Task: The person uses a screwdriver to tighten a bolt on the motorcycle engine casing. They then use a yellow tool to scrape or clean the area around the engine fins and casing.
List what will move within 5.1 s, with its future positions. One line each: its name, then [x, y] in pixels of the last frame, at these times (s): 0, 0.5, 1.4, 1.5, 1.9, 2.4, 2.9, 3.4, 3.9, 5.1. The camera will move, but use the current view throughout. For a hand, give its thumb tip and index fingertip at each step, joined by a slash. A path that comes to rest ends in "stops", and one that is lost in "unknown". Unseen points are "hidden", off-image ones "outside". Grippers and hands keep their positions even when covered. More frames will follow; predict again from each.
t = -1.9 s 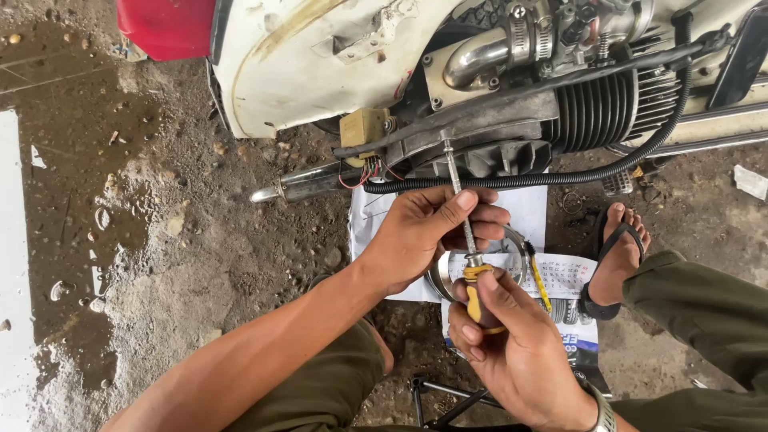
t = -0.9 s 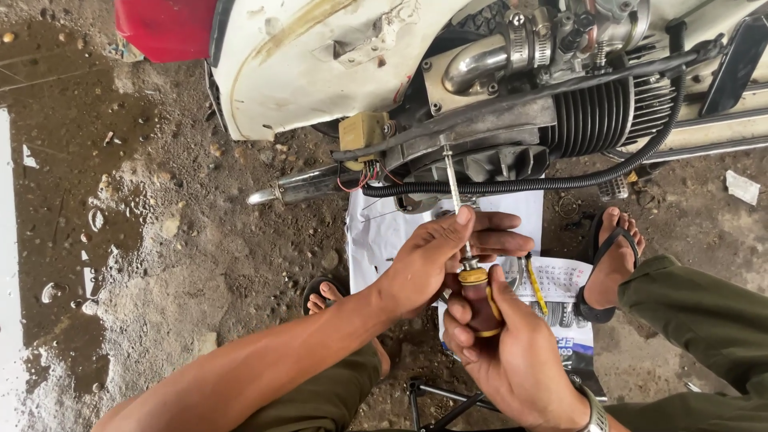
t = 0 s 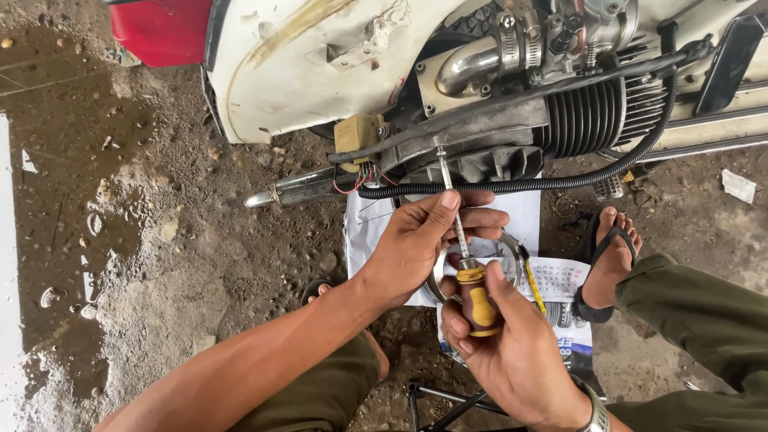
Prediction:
left hand: [452, 195]/[491, 200] [451, 194]/[486, 194] [459, 188]/[482, 196] [460, 186]/[481, 195] [469, 186]/[480, 193] [465, 191]/[473, 199] [472, 188]/[473, 208] [463, 180]/[482, 180] [464, 178]/[453, 195] [459, 171]/[445, 182]
right hand: [496, 264]/[462, 286] [479, 274]/[464, 295] [463, 283]/[466, 248] [470, 277]/[464, 247] [493, 263]/[481, 274] [464, 268]/[457, 232] [482, 260]/[443, 235] [452, 273]/[468, 226] [503, 264]/[459, 268] [471, 235]/[444, 251]

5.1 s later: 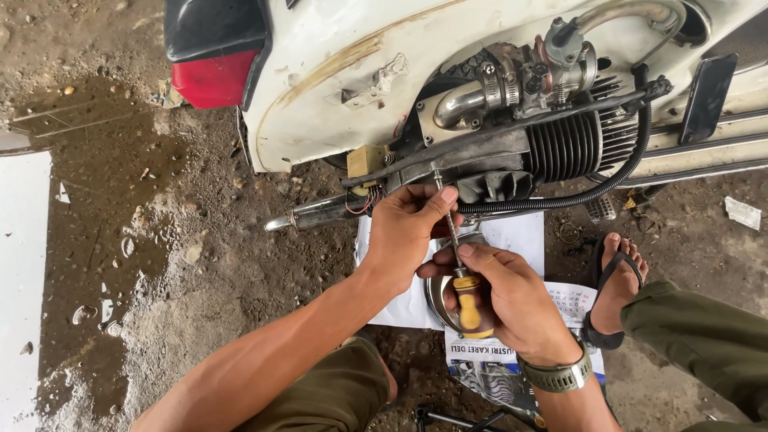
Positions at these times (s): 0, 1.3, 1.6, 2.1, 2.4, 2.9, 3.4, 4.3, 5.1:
yellow and maroon handled screwdriver: [458, 262] [453, 265] [453, 266] [450, 268] [451, 267] [453, 265] [452, 265] [450, 301] [411, 289]
left hand: [452, 191]/[441, 201] [450, 187]/[453, 186] [440, 176]/[449, 184] [441, 172]/[455, 184] [434, 177]/[456, 185] [439, 173]/[457, 182] [438, 175]/[455, 183] [429, 219]/[441, 221] [400, 295]/[388, 298]
right hand: [463, 247]/[440, 262] [452, 246]/[441, 264] [446, 248]/[445, 264] [446, 246]/[440, 263] [448, 240]/[443, 261] [452, 240]/[441, 261] [457, 246]/[443, 266] [446, 290]/[446, 300] [425, 291]/[429, 290]

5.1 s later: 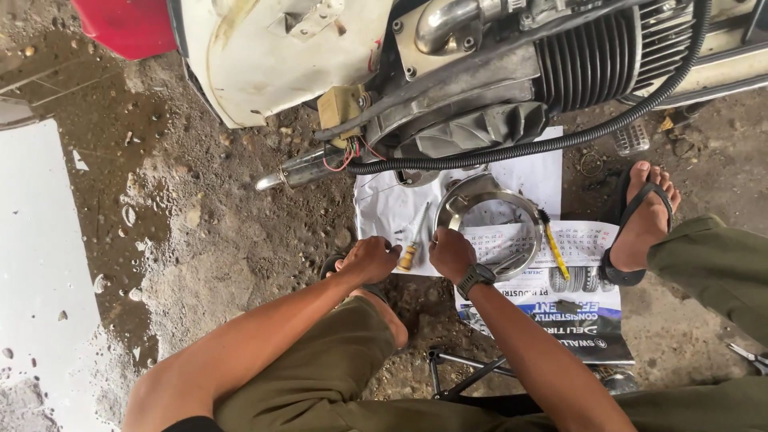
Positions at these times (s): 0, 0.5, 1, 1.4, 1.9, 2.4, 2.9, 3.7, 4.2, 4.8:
black corrugated hose: [562, 143] [562, 143] [562, 143] [545, 150] [561, 118] [564, 83] [542, 88] [533, 54] stops
left hand: [402, 250]/[391, 252] [411, 250]/[404, 252] [450, 234]/[442, 200] [413, 137]/[403, 131] [424, 175]/[423, 152] [427, 150]/[420, 134] [397, 149]/[400, 138] [387, 123]/[383, 106] [388, 115]/[396, 94] [401, 106]/[408, 88]
right hand: [431, 242]/[436, 240] [463, 257]/[468, 248] [577, 219]/[582, 193] [568, 150]/[566, 125] [622, 116]/[619, 94] [660, 91]/[658, 34] [638, 88]/[636, 50] [609, 56]/[614, 33] [598, 55]/[620, 30] [618, 98]/[637, 46]

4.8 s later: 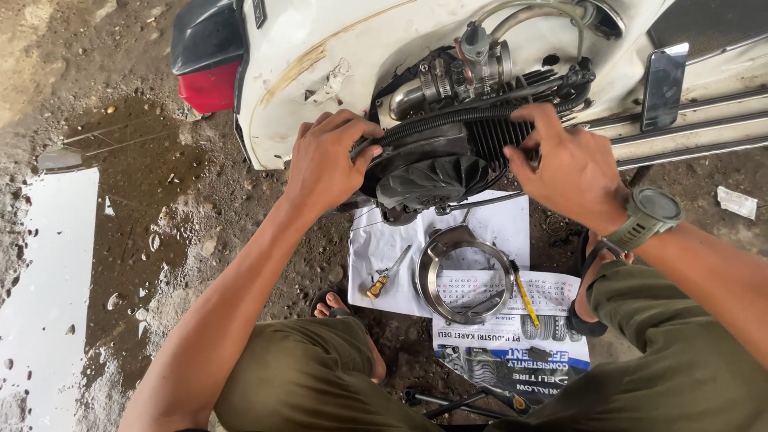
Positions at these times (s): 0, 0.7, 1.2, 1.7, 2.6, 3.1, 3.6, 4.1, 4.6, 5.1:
black corrugated hose: [452, 118] [462, 116] [461, 115] [466, 116] [475, 114] [468, 114] [463, 114] [448, 112] stops
left hand: [374, 147]/[379, 135] [373, 141]/[383, 140] [373, 129]/[384, 127] [382, 141]/[389, 131] [380, 146]/[385, 132] [377, 146]/[382, 131] [359, 129]/[368, 118] [333, 144]/[336, 134] [329, 138]/[337, 130] [351, 147]/[363, 142]
right hand: [510, 147]/[514, 116] [486, 275]/[473, 242] [489, 273]/[481, 240] [574, 150]/[585, 143] [591, 93]/[596, 79] [584, 98]/[594, 84] [609, 91]/[604, 67] [562, 98]/[554, 80] [488, 202]/[476, 200] [472, 240]/[468, 235]

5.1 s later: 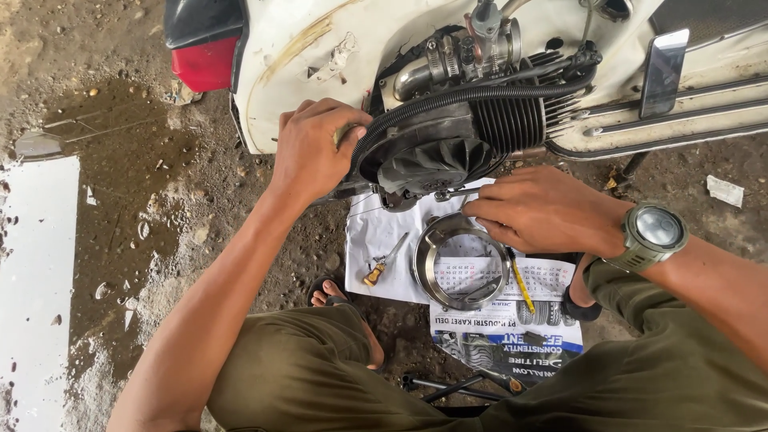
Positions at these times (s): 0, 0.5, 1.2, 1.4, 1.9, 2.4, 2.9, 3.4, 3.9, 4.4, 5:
left hand: [357, 128]/[369, 123] [363, 130]/[374, 124] [354, 110]/[367, 103] [352, 109]/[365, 102] [364, 115]/[369, 104] [369, 121]/[376, 106] [380, 130]/[390, 117] [456, 210]/[427, 209] [426, 250]/[425, 231] [443, 242]/[444, 224] [458, 236]/[463, 211]
right hand: [479, 222]/[475, 217] [480, 230]/[484, 226] [493, 235]/[498, 227] [492, 237]/[495, 227] [500, 256]/[486, 233] [500, 257]/[486, 232] [497, 254]/[490, 237] [507, 245]/[507, 225] [555, 213]/[559, 210] [622, 123]/[660, 93] [659, 140]/[691, 103]

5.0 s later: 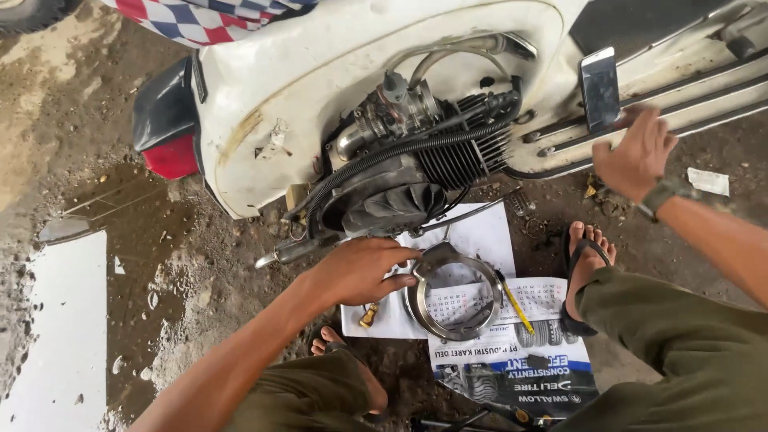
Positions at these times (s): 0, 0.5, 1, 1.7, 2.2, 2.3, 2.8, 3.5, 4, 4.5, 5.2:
thin yellow-handled brush: [515, 304] [515, 304] [515, 304] [515, 304] [506, 292] [509, 291] [467, 238] [436, 224] stops
left hand: [413, 283]/[420, 255] [420, 308]/[421, 278] [406, 312]/[404, 299] [394, 320]/[389, 306] [415, 364]/[408, 341] [415, 362]/[408, 338] [400, 285]/[401, 256] [373, 224]/[369, 211] [371, 215]/[356, 211] [371, 215]/[359, 216] [371, 216]/[361, 217]
right hand: [609, 154]/[630, 116] [560, 253]/[538, 242] [546, 261]/[523, 247] [516, 284]/[524, 279] [509, 305]/[518, 299] [506, 301]/[521, 296] [474, 255]/[468, 253] [435, 252]/[431, 250] [436, 245]/[431, 243] [430, 249]/[424, 249] [427, 247]/[423, 248]

